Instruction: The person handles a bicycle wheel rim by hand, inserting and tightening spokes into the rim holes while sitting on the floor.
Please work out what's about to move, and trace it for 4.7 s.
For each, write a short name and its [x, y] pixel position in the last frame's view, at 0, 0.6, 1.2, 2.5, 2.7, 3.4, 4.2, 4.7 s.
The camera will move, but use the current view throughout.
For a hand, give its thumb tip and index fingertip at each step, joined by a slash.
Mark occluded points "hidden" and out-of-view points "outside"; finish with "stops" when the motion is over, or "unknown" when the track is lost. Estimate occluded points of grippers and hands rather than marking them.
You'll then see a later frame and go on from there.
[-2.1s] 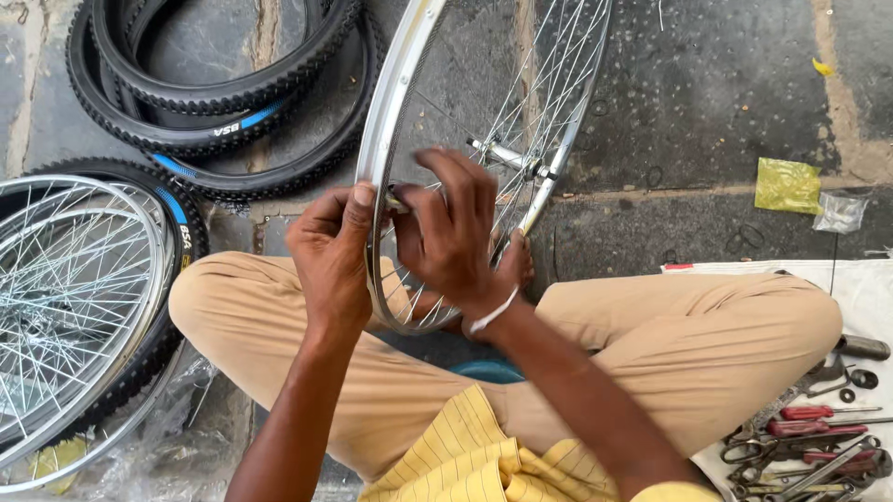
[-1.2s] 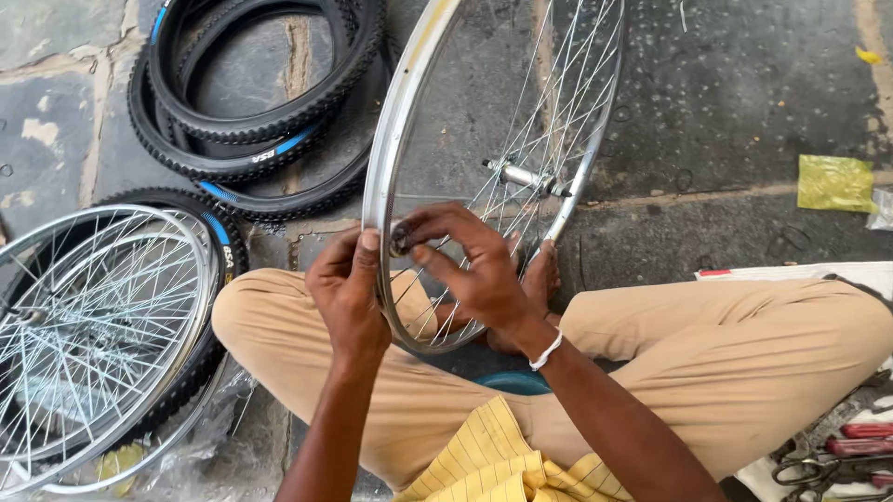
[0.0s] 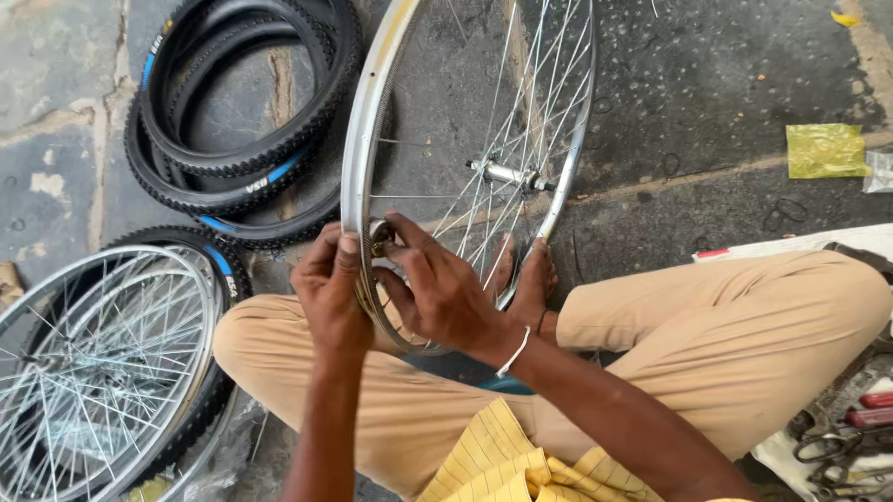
small round metal spoke wrench: [381, 237] [390, 234] [395, 234] [392, 243] [391, 252] [389, 238] [397, 238] [385, 239]
left hand: [351, 236]/[368, 230] [361, 229]/[368, 222] [361, 239]/[383, 234] [351, 248]/[372, 244] [352, 247]/[371, 252] [352, 231]/[379, 226] stops
right hand: [387, 261]/[399, 241] [388, 246]/[401, 225] [394, 237]/[395, 215] [391, 266]/[400, 222] [396, 265]/[389, 214] [387, 268]/[396, 246] [393, 249]/[404, 229] [396, 249]/[384, 219]

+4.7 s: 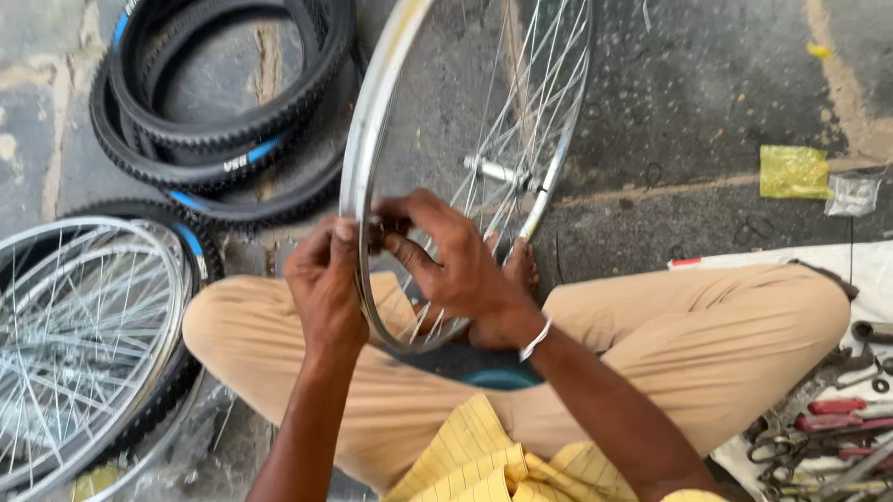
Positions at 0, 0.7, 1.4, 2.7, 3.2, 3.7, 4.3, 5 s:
small round metal spoke wrench: [378, 231] [386, 228] [400, 222] [366, 231] [374, 216] [376, 220] [383, 223] [411, 210]
left hand: [345, 226]/[371, 226] [354, 218]/[377, 223] [347, 182]/[358, 226] [325, 227]/[340, 234] [346, 219]/[369, 209] [342, 217]/[353, 216] [351, 223]/[373, 215] [339, 218]/[365, 244]
right hand: [388, 243]/[379, 212] [391, 240]/[398, 222] [409, 228]/[416, 216] [367, 241]/[347, 210] [372, 231]/[384, 217] [378, 233]/[388, 211] [380, 226]/[384, 198] [411, 220]/[415, 185]

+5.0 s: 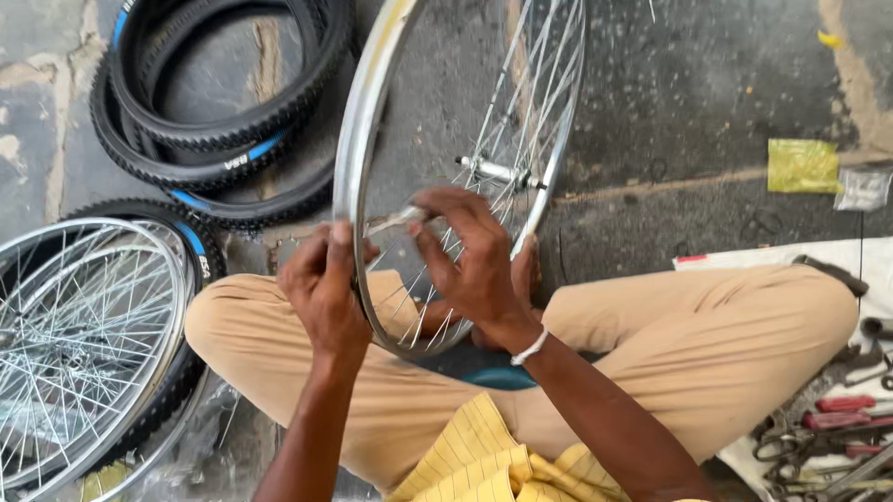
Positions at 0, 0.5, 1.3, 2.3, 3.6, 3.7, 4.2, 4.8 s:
small round metal spoke wrench: [412, 215] [376, 244] [398, 226] [394, 230] [386, 238] [382, 235] stops
left hand: [340, 223]/[366, 249] [347, 243]/[367, 235] [364, 226]/[382, 240] [365, 234]/[387, 236] [352, 239]/[359, 245] [349, 237]/[357, 237] [350, 237]/[359, 222] [351, 230]/[373, 219]
right hand: [412, 225]/[416, 191] [383, 279]/[387, 248] [400, 259]/[396, 227] [394, 254]/[402, 216] [398, 257]/[383, 222] [389, 258]/[386, 221] [379, 239]/[394, 218] [382, 252]/[399, 235]

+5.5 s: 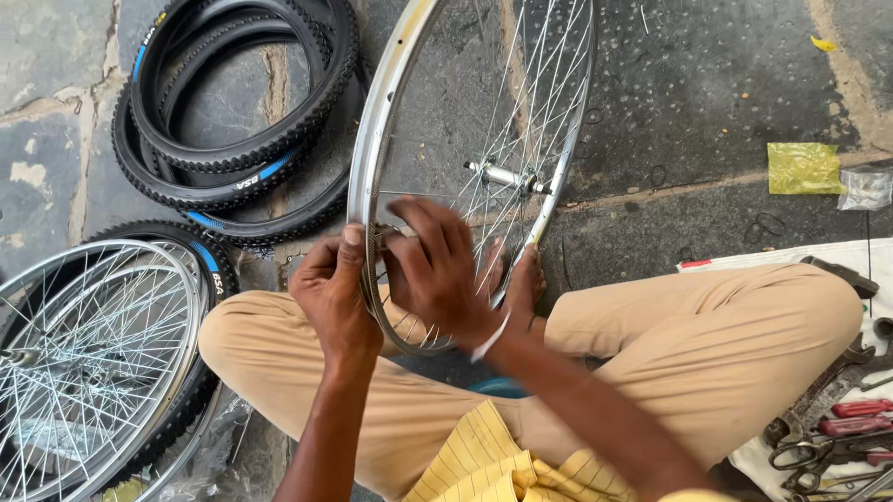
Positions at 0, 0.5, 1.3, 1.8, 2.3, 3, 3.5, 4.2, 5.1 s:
silver spoked bicycle wheel: [480, 159] [485, 160] [484, 168] [487, 162] [480, 180] [476, 165] [477, 160] [485, 151] [487, 162]
small round metal spoke wrench: [382, 240] [387, 239] [387, 236] [390, 235] [446, 224] [382, 248] [382, 237] [394, 231] [401, 233]
left hand: [348, 228]/[366, 243] [353, 236]/[367, 238] [355, 233]/[376, 242] [353, 236]/[367, 237] [370, 213]/[373, 259] [344, 237]/[362, 255] [348, 237]/[363, 240] [360, 225]/[374, 233] [360, 228]/[382, 235]
right hand: [390, 247]/[398, 239] [382, 235]/[393, 222] [390, 263]/[391, 236] [385, 232]/[396, 221] [438, 241]/[456, 213] [387, 275]/[374, 229] [395, 249]/[395, 237] [393, 235]/[400, 210] [400, 255]/[409, 218]

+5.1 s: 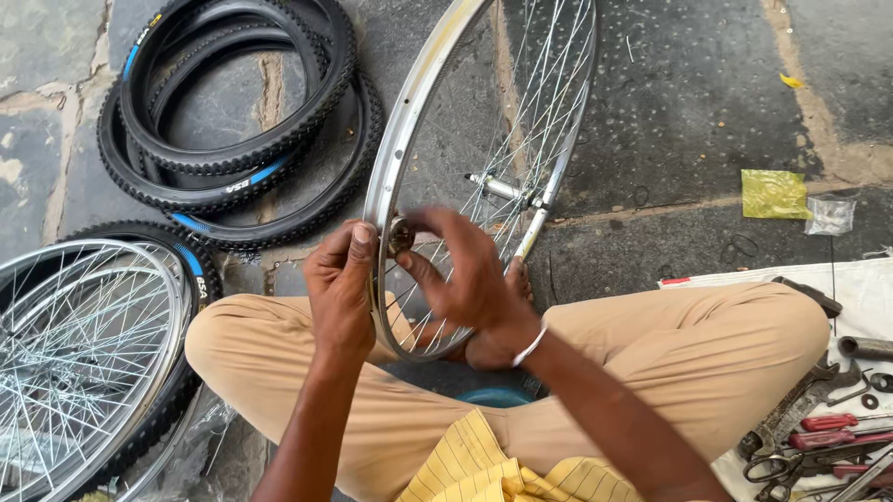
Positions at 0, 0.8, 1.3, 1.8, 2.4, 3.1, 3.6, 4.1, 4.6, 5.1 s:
silver spoked bicycle wheel: [486, 170] [486, 167] [479, 168] [484, 171] [473, 172] [487, 174] [467, 175] [470, 176] stops
small round metal spoke wrench: [400, 236] [394, 235] [397, 231] [399, 233] [419, 220] [390, 233] [369, 235] [374, 229] [381, 219] [386, 219]
left hand: [361, 230]/[381, 238] [363, 227]/[378, 232] [358, 222]/[378, 246] [371, 230]/[388, 240] [353, 197]/[359, 229] [359, 229]/[362, 217] [333, 227]/[347, 240] [341, 220]/[357, 218] [351, 214]/[367, 218] [360, 214]/[371, 222]
right hand: [399, 258]/[410, 221] [391, 228]/[401, 218] [395, 258]/[404, 228] [397, 259]/[407, 205] [417, 236]/[425, 216] [383, 229]/[378, 188] [375, 253]/[360, 206] [371, 237]/[380, 215] [379, 254]/[391, 230] [378, 242]/[386, 215]

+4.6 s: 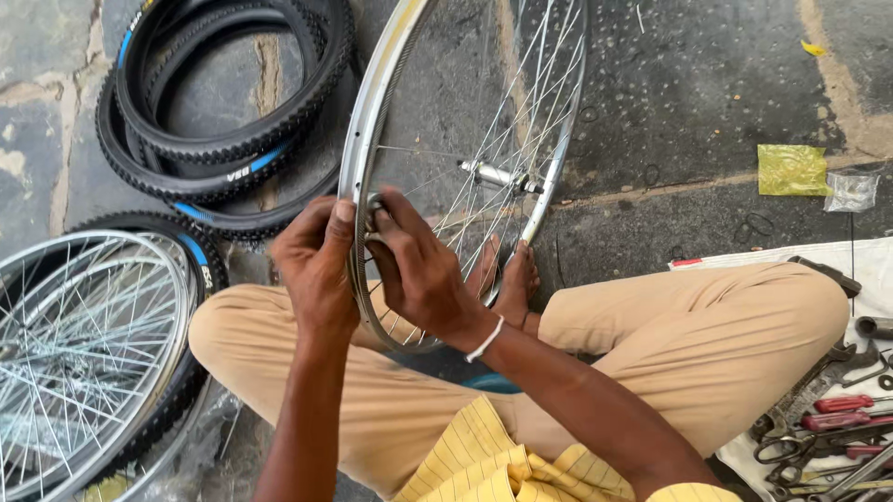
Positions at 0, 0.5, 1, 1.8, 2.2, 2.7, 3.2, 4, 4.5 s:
small round metal spoke wrench: [374, 211] [379, 210] [379, 207] [381, 201] [388, 210] [390, 199] [407, 241] [379, 247] [397, 232]
left hand: [344, 206]/[361, 209] [352, 206]/[366, 213] [354, 203]/[361, 207] [347, 198]/[372, 208] [355, 208]/[368, 213] [358, 281]/[354, 247] [343, 235]/[341, 212] [347, 246]/[365, 246] [362, 275]/[355, 240]
right hand: [374, 247]/[384, 222] [373, 234]/[378, 206] [381, 220]/[385, 189] [378, 226]/[378, 207] [381, 205]/[392, 195] [390, 201]/[383, 199] [410, 253]/[418, 220] [385, 267]/[388, 237] [395, 242]/[402, 218]

